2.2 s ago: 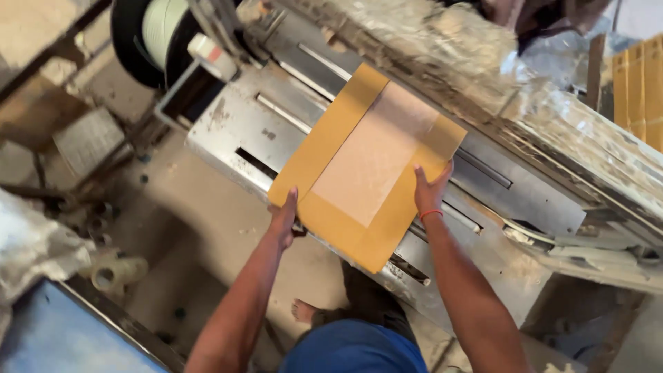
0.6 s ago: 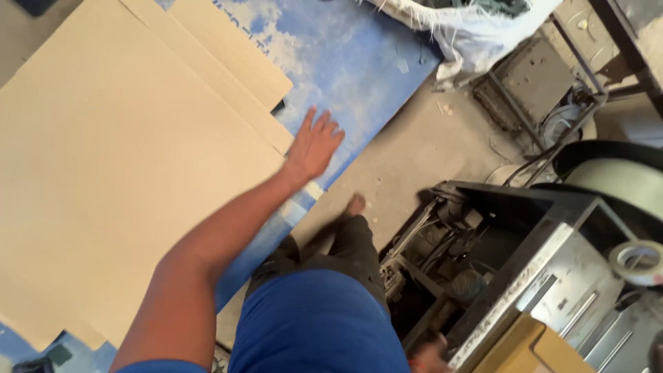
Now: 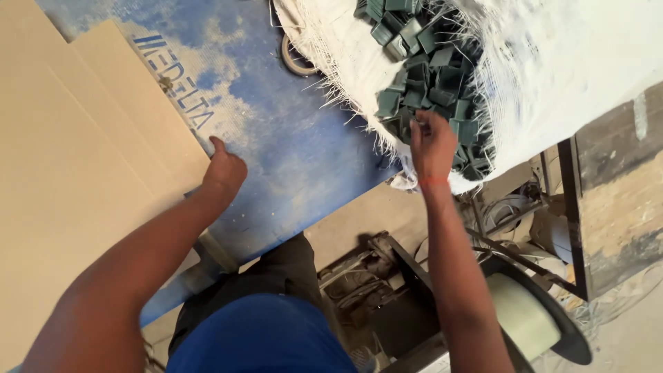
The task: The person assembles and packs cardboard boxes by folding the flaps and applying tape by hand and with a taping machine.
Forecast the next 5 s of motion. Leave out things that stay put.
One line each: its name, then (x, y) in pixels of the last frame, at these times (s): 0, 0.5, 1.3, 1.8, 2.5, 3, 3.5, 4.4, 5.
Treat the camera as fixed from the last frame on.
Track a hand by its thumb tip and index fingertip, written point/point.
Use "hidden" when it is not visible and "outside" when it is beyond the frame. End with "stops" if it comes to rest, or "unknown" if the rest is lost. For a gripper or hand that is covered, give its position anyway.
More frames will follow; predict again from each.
dark green plastic corner protector: (252, 215) (295, 247) outside (14, 360) (37, 368) outside (13, 369) outside outside
dark green plastic corner protector: hidden (436, 95) (174, 368) (199, 250) (219, 239) (218, 240) (219, 235) (196, 184) (217, 176)
left hand: (222, 178)/(223, 170) (290, 254)/(293, 242) outside outside outside/(15, 362) outside outside/(5, 355) outside outside
right hand: (412, 126)/(419, 117) (427, 96)/(433, 92) outside/(173, 342) (205, 248)/(207, 240) (223, 238)/(226, 234) (222, 238)/(223, 235) (225, 231)/(226, 228) (196, 190)/(207, 180) (217, 176)/(223, 161)

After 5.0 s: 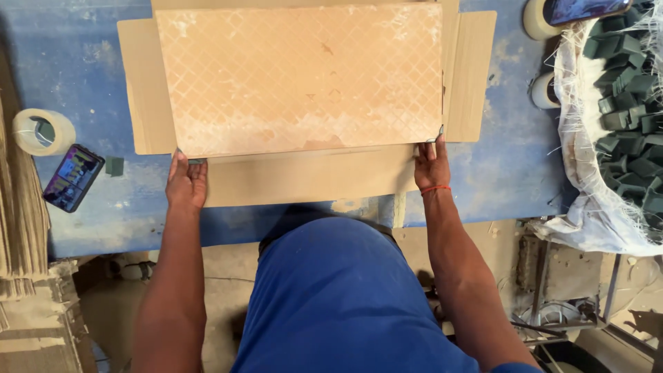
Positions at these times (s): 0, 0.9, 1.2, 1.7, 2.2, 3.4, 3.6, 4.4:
die-cut cardboard box, yellow outside: (308, 88) (308, 88) (308, 88) (302, 98) (309, 97) (342, 61) (334, 57) (319, 35)
dark green plastic corner protector: (431, 140) (435, 141) (442, 138) (444, 138) hidden hidden hidden hidden
left hand: (181, 157)/(181, 148) (179, 153)/(178, 146) (192, 153)/(188, 150) (191, 153)/(187, 151) (201, 147)/(176, 138) (250, 155)/(190, 135) (242, 195)/(200, 144) (170, 83)/(176, 81)
right hand: (444, 138)/(437, 132) (440, 140)/(439, 136) (452, 138)/(448, 134) (445, 138)/(453, 142) (430, 152)/(440, 135) (417, 166)/(413, 155) (420, 156)/(416, 151) (406, 123)/(428, 102)

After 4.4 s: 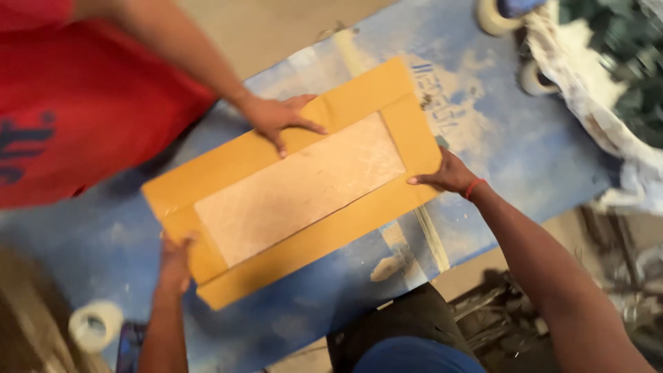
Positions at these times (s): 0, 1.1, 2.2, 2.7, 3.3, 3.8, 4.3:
die-cut cardboard box, yellow outside: (298, 184) outside outside outside outside outside outside
stack of peach ceramic tiles: (300, 189) outside outside outside outside outside outside
left hand: (183, 233)/(187, 223) (418, 250)/(407, 245) outside outside unknown
right hand: (411, 178)/(422, 142) outside outside outside outside outside outside

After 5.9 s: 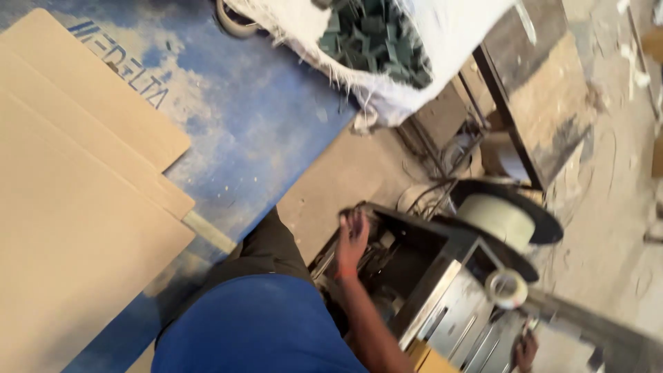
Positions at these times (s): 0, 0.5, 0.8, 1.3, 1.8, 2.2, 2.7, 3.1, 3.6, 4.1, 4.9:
dark green plastic corner protector: hidden hidden hidden (225, 83) (72, 339) outside outside outside (14, 371) (22, 363) (18, 365)
dark green plastic corner protector: hidden hidden hidden (243, 90) (128, 294) outside (178, 260) (194, 216) (221, 187) (230, 175) (235, 166)
right hand: (344, 221)/(360, 213) (346, 32)/(330, 17) (336, 29)/(332, 24) (263, 106)/(241, 92) (128, 303)/(124, 293) outside (180, 267)/(173, 246) (198, 212)/(196, 207) (220, 178)/(221, 178) (231, 163)/(231, 165) (235, 154)/(233, 160)

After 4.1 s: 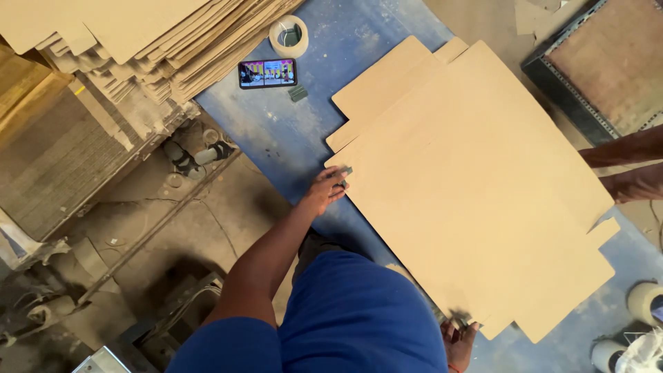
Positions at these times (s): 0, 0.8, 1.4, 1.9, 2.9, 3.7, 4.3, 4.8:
dark green plastic corner protector: (343, 173) (344, 172) (332, 169) (331, 163) (346, 120) (352, 124) (352, 127) (355, 130)
dark green plastic corner protector: (461, 319) (465, 321) (452, 317) (451, 310) (498, 294) (500, 294) (491, 298) (495, 304)
left hand: (344, 176)/(338, 169) (344, 173)/(338, 168) (322, 169)/(328, 163) (328, 160)/(326, 158) (348, 118)/(347, 116) (351, 121)/(351, 117) (347, 124)/(347, 120) (352, 133)/(339, 121)
right hand: (480, 327)/(468, 319) (484, 328)/(467, 317) (468, 325)/(462, 315) (463, 316)/(458, 311) (505, 297)/(501, 293) (510, 299)/(505, 290) (503, 303)/(500, 300) (502, 309)/(505, 326)

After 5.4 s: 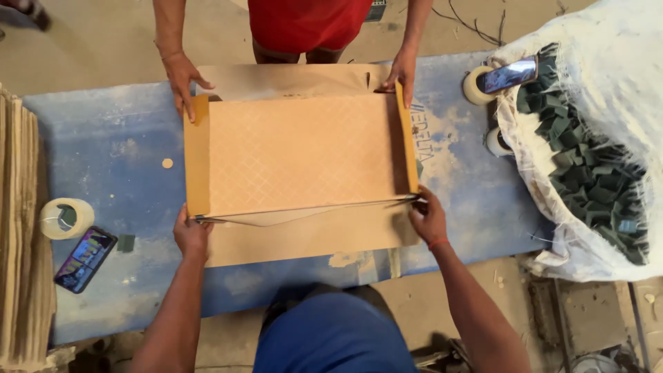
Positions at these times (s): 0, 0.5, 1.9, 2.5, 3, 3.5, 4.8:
die-cut cardboard box, yellow outside: (302, 164) (298, 157) (301, 151) (295, 161) (306, 199) (380, 357) outside
stack of peach ceramic tiles: (306, 153) (306, 153) (301, 153) (293, 163) (302, 201) (372, 360) outside
left hand: (196, 212)/(191, 202) (239, 178)/(191, 198) (223, 207)/(212, 188) (179, 103)/(187, 118) unknown
right hand: (412, 210)/(419, 187) (406, 193)/(401, 185) (400, 191)/(407, 187) (392, 181)/(403, 176) (387, 243)/(397, 233) outside outside

